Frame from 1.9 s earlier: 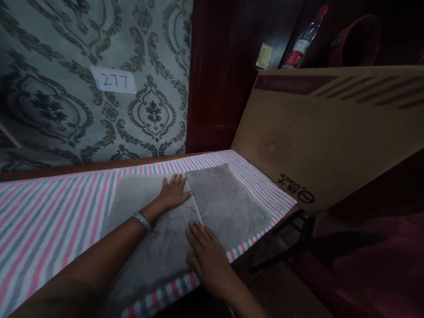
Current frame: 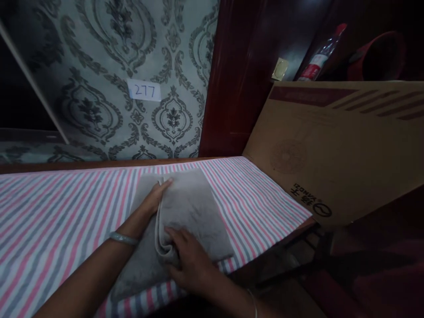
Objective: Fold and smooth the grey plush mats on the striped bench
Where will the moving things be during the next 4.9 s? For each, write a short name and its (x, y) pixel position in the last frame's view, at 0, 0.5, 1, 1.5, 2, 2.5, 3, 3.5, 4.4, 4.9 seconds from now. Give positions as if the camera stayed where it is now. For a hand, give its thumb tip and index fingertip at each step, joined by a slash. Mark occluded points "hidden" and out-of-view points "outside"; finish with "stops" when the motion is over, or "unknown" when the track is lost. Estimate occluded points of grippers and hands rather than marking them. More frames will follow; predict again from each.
left hand: (173, 178)/(177, 183) (162, 180)/(163, 175) unknown
right hand: (168, 269)/(162, 235) (169, 271)/(150, 262) (150, 284)/(143, 271) (149, 276)/(137, 274) (158, 263)/(150, 230) (152, 284)/(136, 259) (163, 277)/(141, 269) (171, 205)/(163, 196) (192, 181)/(192, 174) (219, 223)/(212, 204)

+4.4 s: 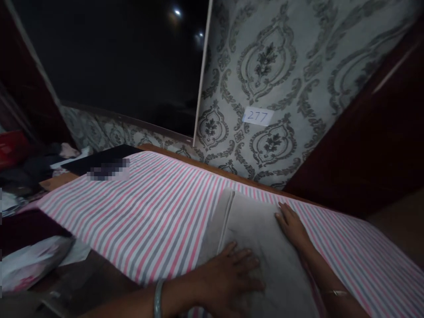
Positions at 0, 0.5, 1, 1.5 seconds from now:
left hand: outside/(266, 287) (211, 247)/(230, 246) (210, 245)/(232, 253) (213, 247)/(238, 259)
right hand: (277, 213)/(277, 204) (315, 299)/(312, 265) (307, 297)/(302, 266) (309, 298)/(295, 267)

